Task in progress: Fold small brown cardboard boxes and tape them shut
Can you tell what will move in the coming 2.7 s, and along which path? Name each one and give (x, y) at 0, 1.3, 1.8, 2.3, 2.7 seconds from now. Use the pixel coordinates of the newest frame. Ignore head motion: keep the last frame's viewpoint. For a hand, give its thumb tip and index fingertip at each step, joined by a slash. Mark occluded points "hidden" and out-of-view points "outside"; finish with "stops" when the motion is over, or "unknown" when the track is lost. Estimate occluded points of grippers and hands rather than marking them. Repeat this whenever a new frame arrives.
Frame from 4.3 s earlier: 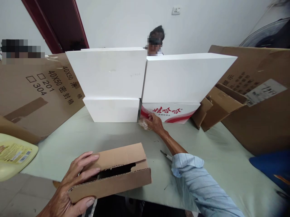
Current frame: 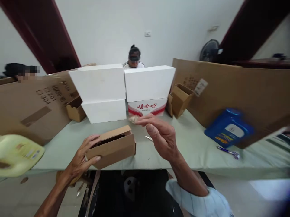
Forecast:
small brown cardboard box: (111, 148) (112, 151) (118, 150) (117, 147) (112, 147)
left hand: (99, 154)/(101, 140) (88, 171)/(101, 146) (91, 166)/(90, 144) (96, 143)/(81, 138) (98, 141)/(79, 131)
right hand: (141, 128)/(133, 128) (131, 157)/(123, 147) (133, 150)/(136, 131) (137, 147)/(138, 146) (143, 155)/(147, 158)

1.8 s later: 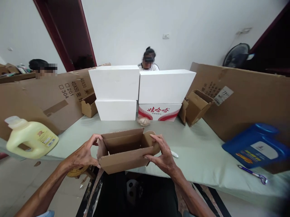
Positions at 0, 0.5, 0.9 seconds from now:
small brown cardboard box: (128, 151) (127, 148) (122, 147)
left hand: (101, 161)/(103, 140) (107, 140)/(95, 133) (109, 138)/(93, 126)
right hand: (144, 153)/(149, 135) (148, 151)/(148, 150) (152, 160)/(157, 164)

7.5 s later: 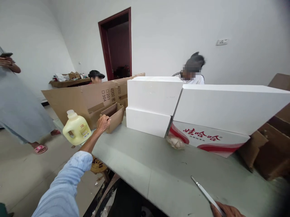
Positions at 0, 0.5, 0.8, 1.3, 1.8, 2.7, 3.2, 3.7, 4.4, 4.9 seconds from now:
small brown cardboard box: (113, 118) (127, 144) (144, 163) (146, 174) (145, 171) (151, 169) (151, 168) (157, 180) (150, 171) (149, 171)
left hand: (110, 120)/(110, 121) (109, 154)/(110, 157) (118, 170)/(120, 176) (115, 185)/(118, 188) (117, 176)/(124, 173) (125, 167)/(133, 146) (130, 170)/(135, 143) (122, 179)/(138, 174) (125, 189)/(131, 149) (127, 183)/(133, 154)

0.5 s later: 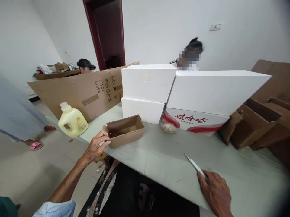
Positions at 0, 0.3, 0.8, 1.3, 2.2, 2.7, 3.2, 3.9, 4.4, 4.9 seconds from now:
small brown cardboard box: (126, 131) (142, 144) (144, 153) (143, 151) (148, 149) (149, 149) (154, 158) (147, 151) (147, 150) (144, 151)
left hand: (109, 140)/(110, 143) (119, 152)/(121, 157) (117, 164)/(120, 167) (119, 158)/(125, 155) (125, 151)/(131, 132) (130, 152)/(133, 129) (123, 160)/(137, 154) (126, 167)/(129, 134) (127, 162)/(132, 138) (126, 164)/(132, 142)
right hand: (200, 173)/(200, 172) (194, 170)/(198, 162) (162, 174)/(172, 147) (157, 167)/(165, 142) (160, 166)/(165, 140) (160, 165)/(167, 139) (170, 146)/(164, 151) (170, 157)/(164, 164) (160, 148)/(156, 135) (153, 145)/(150, 147)

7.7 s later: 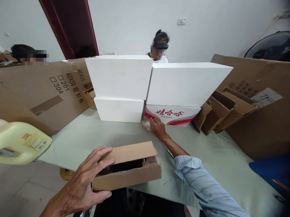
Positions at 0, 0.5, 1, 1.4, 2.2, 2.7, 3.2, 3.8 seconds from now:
small brown cardboard box: (127, 166) (127, 167) (128, 165) (127, 163) (124, 173) (119, 180) (129, 185) (132, 168)
left hand: (102, 183)/(115, 160) (103, 184)/(115, 161) (105, 185)/(115, 160) (109, 182)/(110, 154) (96, 193)/(113, 160) unknown
right hand: (152, 123)/(149, 122) (148, 124)/(146, 120) (145, 129)/(146, 120) (145, 128)/(148, 117) (152, 187)/(153, 190) (139, 197)/(136, 182) (157, 196)/(160, 167) (159, 171)/(164, 155)

